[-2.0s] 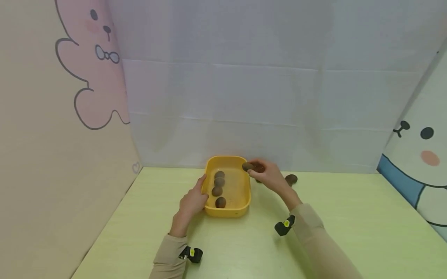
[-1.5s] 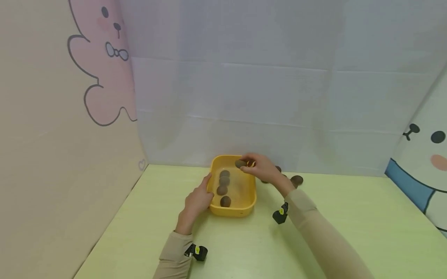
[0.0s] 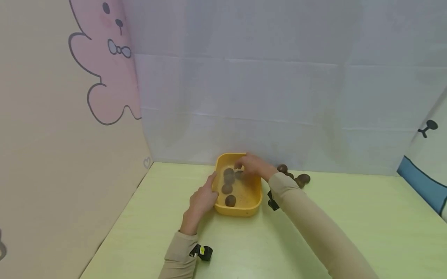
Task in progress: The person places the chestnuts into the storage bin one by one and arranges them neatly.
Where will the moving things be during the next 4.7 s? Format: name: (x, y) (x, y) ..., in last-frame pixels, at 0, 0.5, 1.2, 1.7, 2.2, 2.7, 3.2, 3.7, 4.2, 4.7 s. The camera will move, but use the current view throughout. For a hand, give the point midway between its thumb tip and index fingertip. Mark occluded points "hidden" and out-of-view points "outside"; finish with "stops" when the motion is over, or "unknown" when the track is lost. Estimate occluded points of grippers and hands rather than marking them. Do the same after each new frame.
brown chestnut: hidden hidden (298, 184) (298, 184) (298, 184) (298, 184) (292, 178) (282, 172) (268, 169) (251, 170)
right hand: (237, 172) (252, 162) (269, 168) (285, 174) (295, 181) (298, 184) (293, 180) (280, 174) (265, 171) (249, 172)

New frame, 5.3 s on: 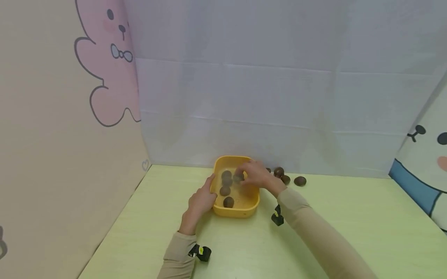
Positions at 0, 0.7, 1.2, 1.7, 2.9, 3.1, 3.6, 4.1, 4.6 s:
brown chestnut: (240, 175) (241, 183) stops
brown chestnut: (286, 180) (286, 180) (286, 180) (286, 180) (286, 180) (286, 180) (286, 178) (283, 173) (276, 173)
right hand: (237, 180) (236, 182) (253, 173) (267, 171) (285, 176) (283, 178) (283, 179) (278, 175) (271, 174)

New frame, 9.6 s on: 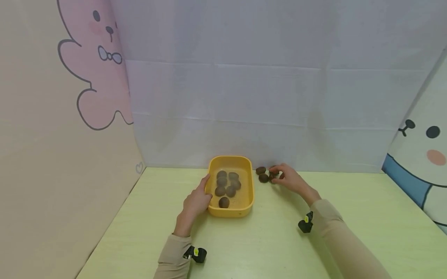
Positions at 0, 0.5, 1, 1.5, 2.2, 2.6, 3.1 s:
brown chestnut: (273, 179) (275, 178) (276, 174) (271, 171) (257, 171) (247, 174) (240, 179)
right hand: (270, 176) (271, 179) (272, 176) (269, 172) (253, 172) (245, 176) (237, 181)

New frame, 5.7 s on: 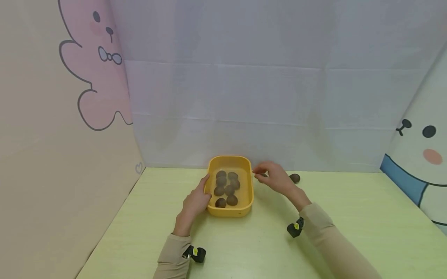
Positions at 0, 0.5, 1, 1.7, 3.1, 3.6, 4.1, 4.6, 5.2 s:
brown chestnut: (263, 178) (263, 178) (263, 178) (266, 175) (247, 166) (243, 170) (241, 175) stops
right hand: (253, 175) (259, 174) (261, 177) (261, 178) (244, 168) (241, 171) (239, 173) (250, 168) (281, 174)

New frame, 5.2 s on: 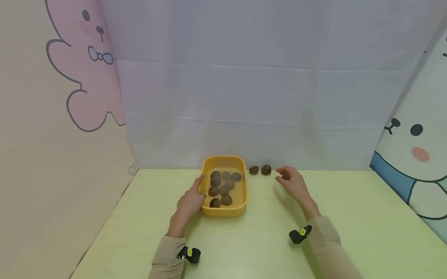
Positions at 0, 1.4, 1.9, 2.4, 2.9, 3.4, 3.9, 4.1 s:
brown chestnut: (286, 177) (288, 182) (287, 181) (288, 183) (286, 179) (283, 175) (273, 172) (267, 170)
right hand: (276, 174) (288, 183) (285, 181) (285, 182) (283, 178) (282, 175) (270, 173) (264, 171)

